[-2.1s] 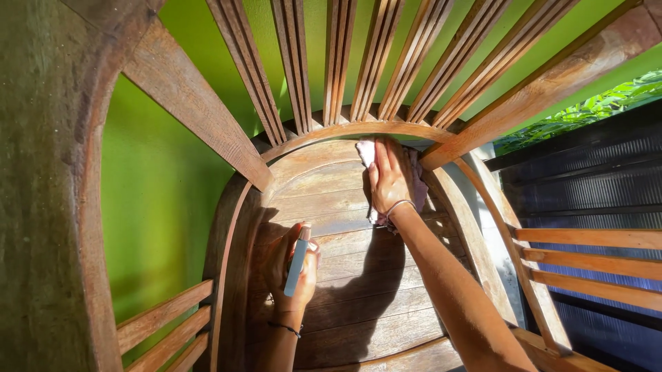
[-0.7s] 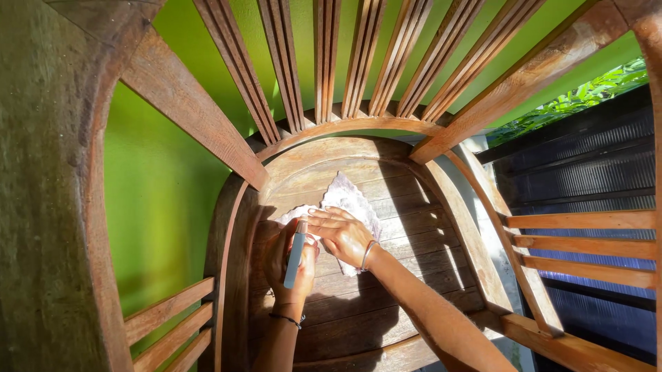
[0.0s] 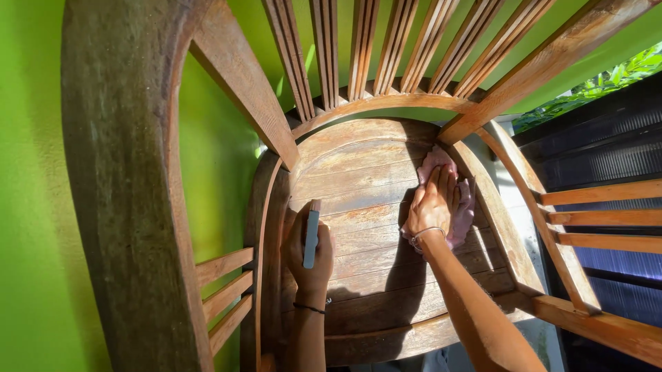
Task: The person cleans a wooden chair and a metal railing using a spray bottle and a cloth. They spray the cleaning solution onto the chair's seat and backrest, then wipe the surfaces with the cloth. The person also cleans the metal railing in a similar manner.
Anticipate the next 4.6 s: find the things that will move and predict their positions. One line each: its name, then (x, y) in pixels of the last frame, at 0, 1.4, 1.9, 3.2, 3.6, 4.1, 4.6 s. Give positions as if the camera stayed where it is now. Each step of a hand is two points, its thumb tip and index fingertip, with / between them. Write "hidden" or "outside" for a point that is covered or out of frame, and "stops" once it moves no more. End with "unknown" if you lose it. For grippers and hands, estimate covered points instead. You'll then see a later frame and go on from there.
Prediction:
spray bottle with grey-blue trigger head: (312, 239) (303, 257) (319, 259) (353, 259) stops
pink cleaning cloth: (443, 196) (414, 227) (458, 232) (458, 213) (464, 189) (486, 214) (492, 242)
left hand: (321, 226)/(322, 212) (310, 241)/(308, 218) (326, 245)/(326, 225) (360, 249)/(356, 223) stops
right hand: (420, 188)/(432, 170) (402, 232)/(388, 217) (446, 228)/(447, 210) (444, 206)/(441, 194) (455, 163)/(459, 150) (463, 205)/(477, 185) (458, 225)/(477, 213)

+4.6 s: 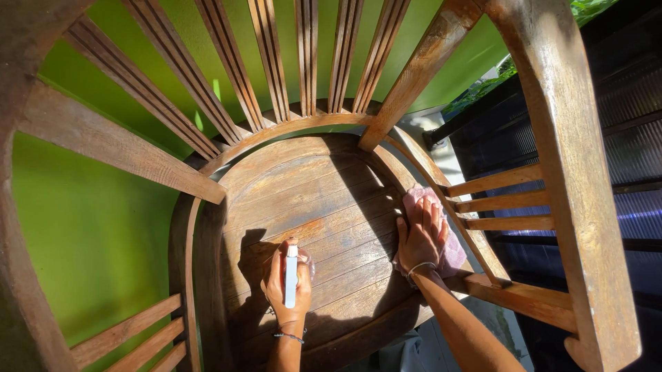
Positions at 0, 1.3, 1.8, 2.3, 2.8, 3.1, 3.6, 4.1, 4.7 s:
spray bottle with grey-blue trigger head: (294, 275) (323, 273) (344, 286) (283, 315) (258, 366) outside outside outside outside
pink cleaning cloth: (429, 231) (394, 248) (414, 269) (367, 278) (319, 306) (370, 306) (344, 333) (258, 334) (260, 293)
left hand: (299, 265)/(294, 240) (332, 265)/(330, 242) (354, 279)/(354, 256) (293, 304)/(297, 298) (270, 352)/(261, 326) outside/(260, 369) outside outside outside
right hand: (398, 221)/(413, 207) (360, 259)/(368, 236) (401, 273)/(398, 251) (316, 292)/(341, 257) (307, 352)/(294, 346) (370, 332)/(354, 327) (321, 358)/(307, 351) (232, 348)/(224, 340) (241, 305)/(215, 308)

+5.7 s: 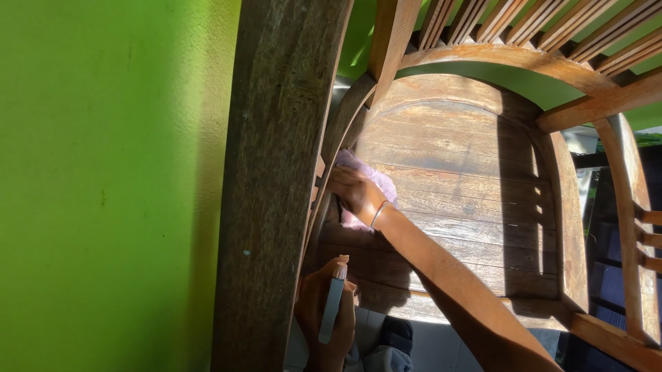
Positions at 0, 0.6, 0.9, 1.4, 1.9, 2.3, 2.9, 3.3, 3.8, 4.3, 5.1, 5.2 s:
spray bottle with grey-blue trigger head: (334, 304) (333, 305) (335, 307) (328, 341) (395, 356) (388, 351) (426, 370) outside outside outside outside outside
pink cleaning cloth: (362, 189) (381, 153) (368, 187) (352, 259) (430, 292) (505, 301) (467, 301) (545, 301) (534, 368) outside outside outside
left hand: (348, 288)/(351, 286) (345, 285)/(344, 260) (346, 290)/(344, 266) (341, 326)/(337, 300) (409, 344)/(411, 318) (400, 344)/(402, 316) (437, 363)/(446, 338) (458, 369)/(471, 346) outside outside outside outside
right hand: (339, 196)/(326, 185) (334, 156)/(340, 126) (320, 209)/(319, 180) (328, 294)/(312, 281) (419, 326)/(400, 311) (495, 310)/(485, 298) (450, 334)/(454, 305) (533, 313)/(533, 293) outside/(553, 356) outside outside outside

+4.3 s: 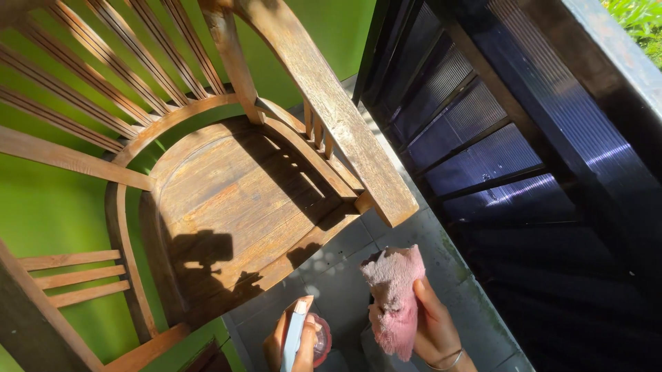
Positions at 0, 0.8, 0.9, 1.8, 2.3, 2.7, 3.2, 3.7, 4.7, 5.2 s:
spray bottle with grey-blue trigger head: (302, 337) (385, 316) (378, 316) (304, 320) (291, 324) outside (368, 301) (374, 295) (352, 271) (350, 278)
pink cleaning cloth: (393, 298) (441, 281) (433, 274) (389, 253) (419, 288) outside (438, 308) (427, 268) (387, 189) (362, 149)
left hand: (309, 328)/(311, 304) (413, 304)/(398, 281) (402, 298)/(385, 273) (330, 297)/(310, 271) (310, 321)/(304, 276) outside/(397, 344) (415, 284)/(389, 248) (418, 284)/(393, 252) (373, 255)/(362, 241) (369, 259)/(356, 245)
right hand: (418, 285)/(392, 271) (458, 294)/(425, 237) (448, 270)/(426, 227) (440, 270)/(429, 236) (524, 290)/(506, 293) outside (444, 302)/(428, 303) (446, 268)/(429, 200) (376, 212)/(376, 177) (346, 160)/(344, 127)

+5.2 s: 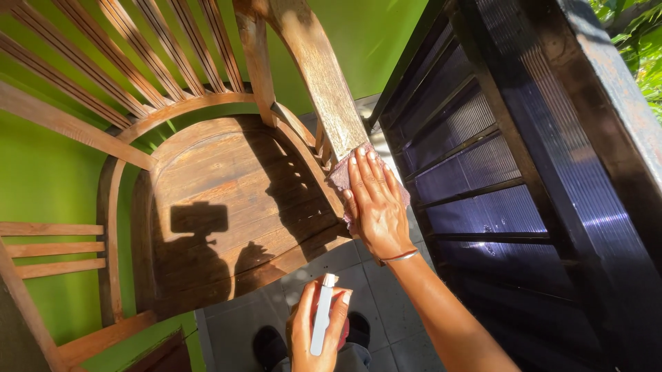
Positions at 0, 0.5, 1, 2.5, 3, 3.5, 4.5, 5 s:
spray bottle with grey-blue trigger head: (324, 316) (328, 319) (330, 310) (317, 292) (312, 273) (299, 242) (274, 226) (243, 233)
pink cleaning cloth: (364, 186) (381, 236) (377, 210) (357, 181) (374, 196) (349, 124) (336, 96) (301, 13)
left hand: (347, 300)/(337, 282) (348, 302)/(339, 284) (350, 293)/(338, 276) (334, 275)/(326, 259) (325, 260)/(317, 241) (310, 235)/(305, 209) (287, 222)/(286, 196) (256, 230)/(254, 204)
right hand: (346, 194)/(351, 160) (368, 255)/(368, 228) (356, 231)/(342, 194) (333, 183)/(332, 148) (351, 204)/(358, 170) (327, 137)/(333, 100) (309, 100)/(337, 64) (270, 10)/outside

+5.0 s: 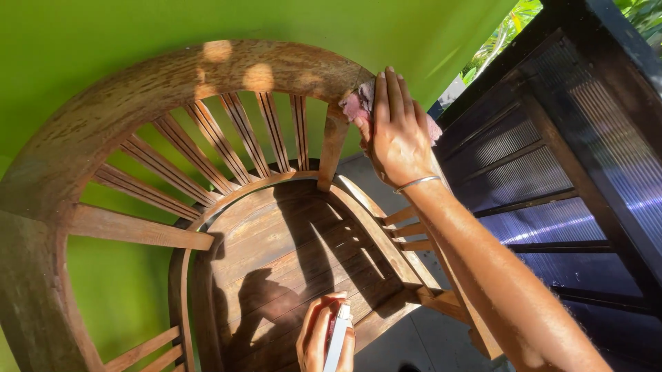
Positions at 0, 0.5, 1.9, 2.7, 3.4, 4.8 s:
spray bottle with grey-blue trigger head: (336, 339) (322, 336) outside outside outside outside
pink cleaning cloth: (387, 114) (370, 100) (414, 159) (457, 245) (476, 292) (471, 295)
left hand: (347, 332)/(343, 306) (330, 330)/(327, 307) outside/(374, 346) outside outside outside
right hand: (354, 113)/(384, 75) (357, 130)/(334, 89) (409, 155)/(426, 145) (454, 248)/(468, 221) (474, 294)/(486, 265) (448, 324)/(441, 305)

